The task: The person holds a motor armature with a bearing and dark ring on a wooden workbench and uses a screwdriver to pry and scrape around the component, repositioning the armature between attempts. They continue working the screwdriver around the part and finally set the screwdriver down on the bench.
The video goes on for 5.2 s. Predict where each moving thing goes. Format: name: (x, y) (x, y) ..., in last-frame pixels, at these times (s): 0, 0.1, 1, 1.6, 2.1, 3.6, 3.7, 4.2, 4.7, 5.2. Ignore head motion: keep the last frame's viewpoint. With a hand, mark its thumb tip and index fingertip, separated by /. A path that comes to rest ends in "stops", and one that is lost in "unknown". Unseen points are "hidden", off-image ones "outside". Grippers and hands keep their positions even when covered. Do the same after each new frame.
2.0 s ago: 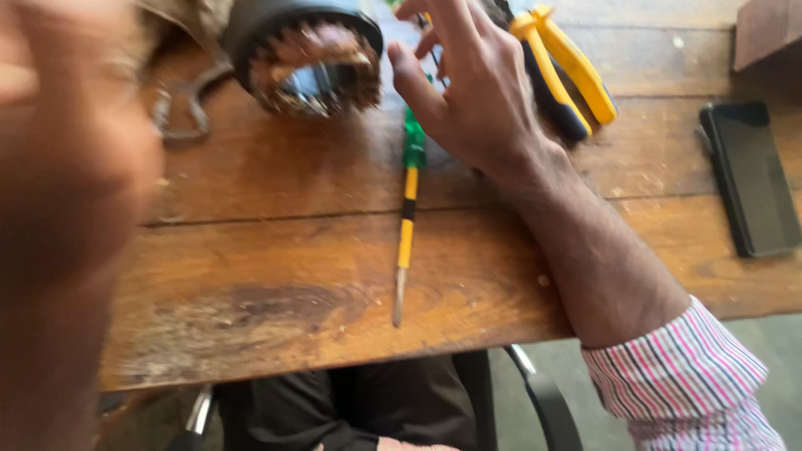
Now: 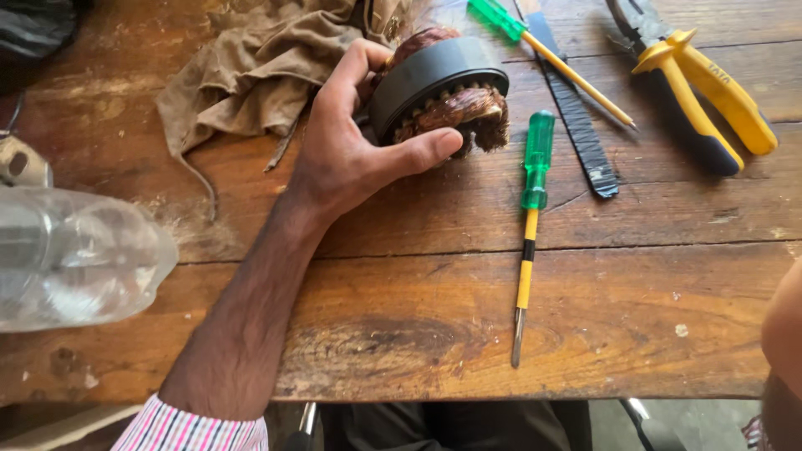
green-handled screwdriver with black band on yellow shaft: (530, 225) (530, 225) (658, 78) (627, 172) (585, 177) (589, 149) (595, 148) (594, 156) (617, 142) (590, 137)
left hand: (452, 144)/(411, 85) (457, 142)/(419, 83) (456, 151)/(429, 69) (453, 147)/(416, 82) (457, 145)/(423, 76) (432, 131)/(427, 120) (430, 133)/(425, 124) (430, 136)/(424, 116) (434, 131)/(428, 114) (436, 134)/(430, 117)

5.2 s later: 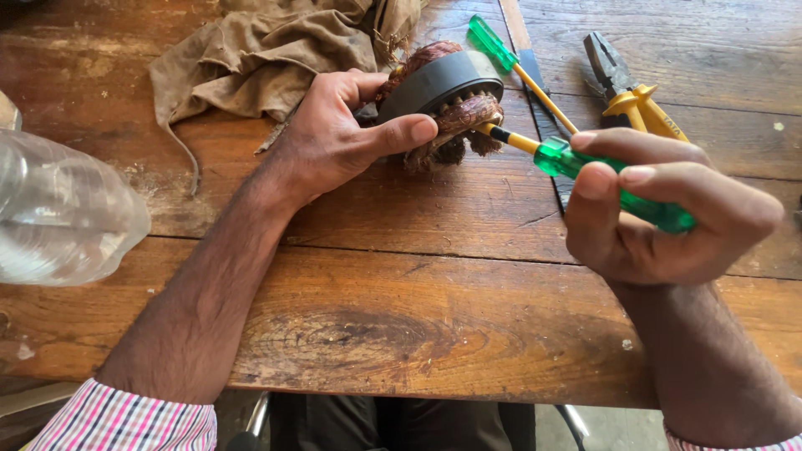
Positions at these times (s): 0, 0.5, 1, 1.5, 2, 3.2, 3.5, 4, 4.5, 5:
green-handled screwdriver with black band on yellow shaft: (561, 159) (587, 152) (569, 144) (573, 147) (560, 153) (560, 170) (594, 177) (605, 169) (582, 204) (572, 213)
left hand: (431, 136)/(422, 124) (430, 136)/(421, 125) (432, 134)/(421, 126) (428, 135)/(424, 124) (429, 138)/(425, 116) (422, 136)/(422, 97) (427, 134)/(427, 96) (421, 134)/(420, 102) (435, 159)/(402, 65) (435, 161)/(415, 86)
right hand: (590, 182)/(671, 167) (651, 150)/(709, 136) (608, 149)/(686, 139) (616, 144)/(694, 138) (593, 172)/(657, 150) (568, 189)/(630, 180) (650, 184)/(736, 170) (681, 142)/(753, 140) (613, 198)/(687, 194) (580, 240)/(661, 224)

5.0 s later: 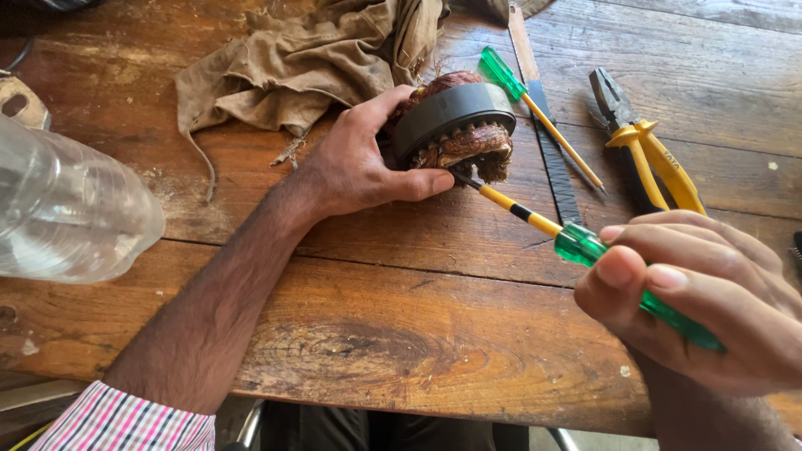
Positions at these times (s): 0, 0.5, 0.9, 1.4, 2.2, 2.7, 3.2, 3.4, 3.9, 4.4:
green-handled screwdriver with black band on yellow shaft: (575, 243) (571, 241) (600, 200) (599, 165) (634, 149) (631, 157) (609, 181) (607, 189) (598, 211) (615, 156)
left hand: (444, 185)/(427, 113) (444, 188)/(432, 81) (437, 185)/(438, 95) (455, 182)/(449, 100) (459, 183)/(446, 91) (459, 179)/(444, 89) (467, 177)/(451, 90) (465, 174)/(447, 88) (463, 163)/(450, 80) (465, 177)/(435, 98)
right hand: (582, 269)/(660, 259) (584, 260)/(652, 252) (679, 177)/(688, 175) (687, 120)/(679, 127) (722, 99)/(703, 89) (661, 119)/(672, 123) (636, 136)/(658, 170) (625, 153)/(638, 178) (606, 189)/(634, 245) (636, 141)/(684, 100)

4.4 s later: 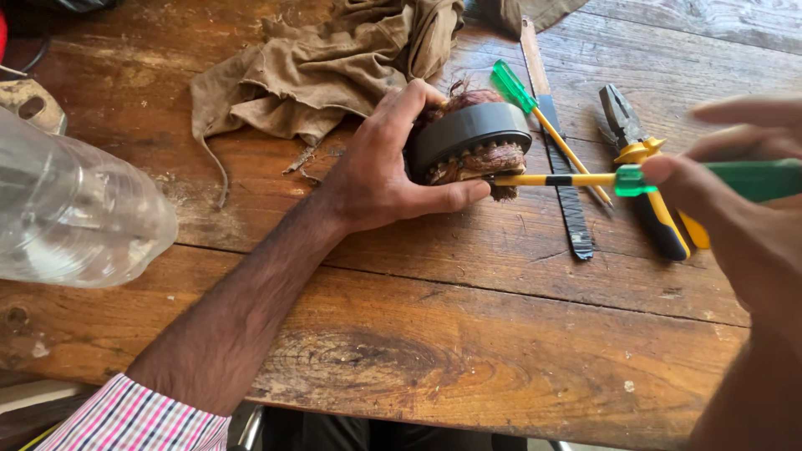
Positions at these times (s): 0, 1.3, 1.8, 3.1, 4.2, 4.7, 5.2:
motor armature with dark ring and copper windings: (470, 140) (470, 141) (468, 137) (469, 132) (476, 134) stops
green-handled screwdriver with black band on yellow shaft: (627, 180) (498, 330) (488, 288) (491, 279) (473, 274) (463, 282) (470, 276)
left hand: (478, 196)/(450, 117) (483, 191)/(446, 129) (476, 185)/(439, 129) (473, 179)/(442, 122) (487, 182)/(449, 125) (488, 156)/(442, 122) (488, 171)/(446, 130)
right hand: (649, 169)/(695, 130) (479, 414)/(488, 422) (449, 384)/(499, 405) (463, 414)/(488, 394) (422, 390)/(459, 380) (399, 390)/(445, 382) (408, 386)/(443, 371)

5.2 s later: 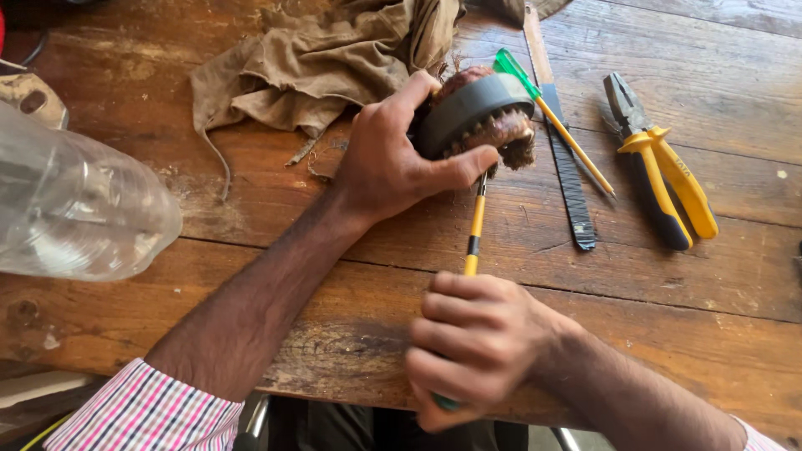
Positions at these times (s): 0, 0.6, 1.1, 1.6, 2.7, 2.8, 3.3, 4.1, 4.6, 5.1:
motor armature with dark ring and copper windings: (475, 119) (472, 114) (469, 114) (481, 124) (498, 130) (497, 130) (494, 137) (487, 138) (484, 138) (484, 132)
green-handled screwdriver with black band on yellow shaft: (471, 266) (458, 260) (471, 258) (508, 212) (717, 130) (714, 129) (733, 111) (682, 80) (682, 82) (689, 82)
left hand: (489, 161)/(446, 120) (481, 146)/(441, 117) (473, 143)/(450, 104) (481, 157)/(467, 65) (480, 166)/(449, 180) (482, 165)/(452, 176) (474, 163)/(447, 168) (479, 139)/(466, 123) (463, 148)/(453, 130) (466, 147)/(448, 153)
right hand: (410, 373)/(444, 358) (403, 363)/(427, 339) (422, 361)/(455, 348) (491, 320)/(516, 311) outside outside outside (769, 86)/(783, 87) (780, 85)/(782, 91) (790, 84)/(788, 90)

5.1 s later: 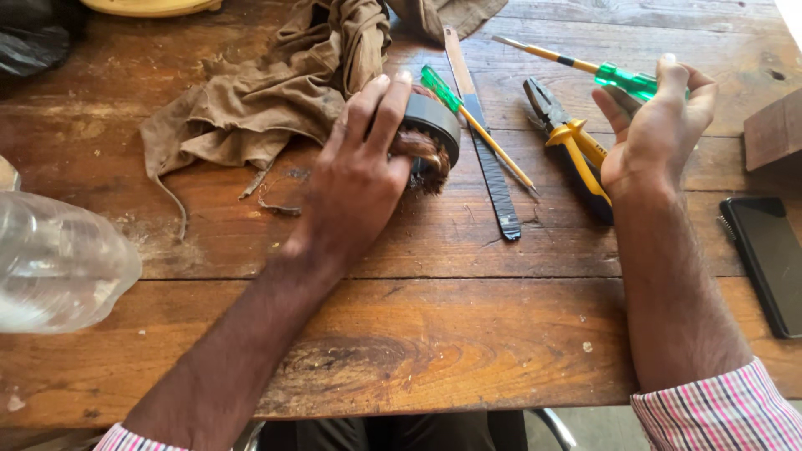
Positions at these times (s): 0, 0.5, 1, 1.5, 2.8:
left hand: (403, 151)/(389, 159) (382, 156)/(380, 176) (371, 156)/(375, 174) (408, 156)/(392, 161) (355, 145)/(379, 148)

